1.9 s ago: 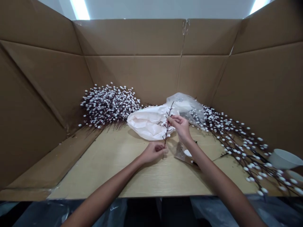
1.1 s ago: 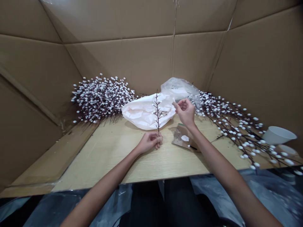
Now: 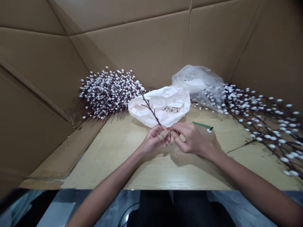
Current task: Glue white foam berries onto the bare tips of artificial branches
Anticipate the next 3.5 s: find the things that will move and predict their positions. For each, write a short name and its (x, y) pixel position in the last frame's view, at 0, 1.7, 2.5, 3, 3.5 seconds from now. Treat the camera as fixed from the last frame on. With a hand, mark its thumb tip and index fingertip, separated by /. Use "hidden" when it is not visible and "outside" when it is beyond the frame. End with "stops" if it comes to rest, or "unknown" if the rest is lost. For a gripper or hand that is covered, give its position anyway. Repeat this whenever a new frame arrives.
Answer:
brown artificial branch with white berries: (154, 115) (151, 118) (155, 111) (157, 107) (152, 105)
left hand: (167, 133)/(166, 134) (156, 140)/(158, 143) (169, 131)/(170, 125) (168, 132)/(168, 136) (165, 130)/(167, 130)
right hand: (175, 135)/(173, 138) (170, 160)/(172, 164) (169, 123)/(166, 124) (165, 131)/(162, 120) (166, 129)/(164, 120)

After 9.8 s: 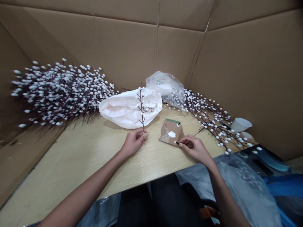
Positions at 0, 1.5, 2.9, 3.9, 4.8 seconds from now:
brown artificial branch with white berries: (142, 110) (141, 111) (146, 109) stops
short black glue applicator stick: (178, 143) (151, 119) (160, 106) stops
right hand: (180, 144)/(179, 145) (151, 117)/(152, 120) (161, 105)/(161, 107) stops

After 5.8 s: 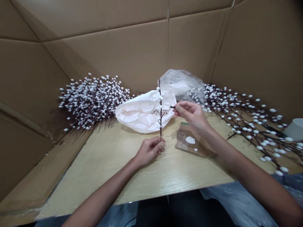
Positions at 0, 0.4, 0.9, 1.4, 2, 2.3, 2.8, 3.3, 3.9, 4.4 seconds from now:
brown artificial branch with white berries: (161, 111) (164, 111) (169, 113) (168, 113) (170, 113) (169, 113) (170, 113) (176, 118) stops
short black glue applicator stick: (173, 107) (179, 101) (182, 98) (182, 99) (190, 93) (186, 98) (185, 98) (200, 86) (201, 87) (206, 86)
left hand: (164, 143)/(165, 145) (165, 145)/(166, 146) (166, 148)/(167, 150) (166, 147)/(167, 149) (166, 148)/(167, 151) stops
right hand: (175, 108)/(175, 108) (182, 103)/(180, 102) (183, 100)/(183, 100) (183, 100)/(182, 101) (192, 94)/(191, 94) (189, 98)/(189, 100) (188, 98)/(189, 100) (203, 87)/(201, 88) (203, 88)/(203, 89) (209, 85)/(208, 88)

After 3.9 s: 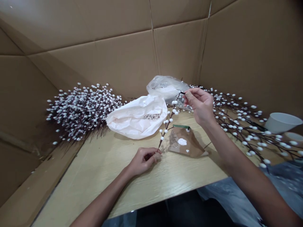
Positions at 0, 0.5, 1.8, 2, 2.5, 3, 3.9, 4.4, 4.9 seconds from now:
brown artificial branch with white berries: (169, 122) (168, 122) (170, 122) (169, 122) (165, 122) (165, 120) (163, 122) (158, 120) (147, 117)
short black glue applicator stick: (183, 93) (187, 92) (191, 93) (190, 93) (186, 93) (194, 135) (192, 152) stops
left hand: (159, 155)/(161, 159) (158, 154)/(161, 157) (158, 154)/(161, 157) (159, 154)/(161, 157) (159, 154)/(161, 156) (157, 153)/(160, 154) (159, 153)/(161, 154) (162, 156)/(163, 153) (156, 152)/(157, 150)
right hand: (186, 93)/(186, 94) (191, 91)/(191, 92) (194, 87)/(193, 91) (193, 88)/(192, 92) (186, 92)/(186, 94) (196, 134)/(196, 134) (195, 153)/(194, 153) (188, 146)/(184, 142) (148, 140)/(151, 143)

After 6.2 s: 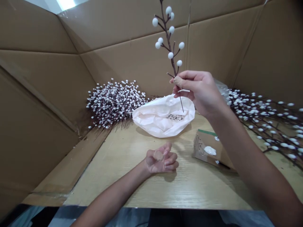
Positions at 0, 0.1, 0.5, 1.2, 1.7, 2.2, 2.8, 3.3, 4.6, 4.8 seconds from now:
brown artificial branch with white berries: (170, 49) (172, 48) (173, 48) (191, 19) outside outside outside outside (158, 4) (156, 9)
white foam berry: hidden hidden hidden hidden hidden hidden hidden (179, 71) (170, 68) (171, 68)
left hand: (160, 157)/(163, 155) (161, 157)/(162, 155) (160, 154)/(162, 153) (162, 154)/(161, 151) (177, 120)/(176, 124) (178, 118)/(180, 120) (182, 117)/(182, 112) (176, 68)/(178, 65) (167, 68)/(169, 63) (168, 68)/(169, 63)
right hand: (172, 80)/(174, 85) (173, 79)/(176, 85) (174, 78)/(177, 84) (187, 63)/(190, 71) (217, 38)/(219, 51) (233, 26)/(227, 44) (219, 43)/(220, 54) (216, 49)/(215, 58) (186, 71)/(180, 72) (186, 72)/(180, 73)

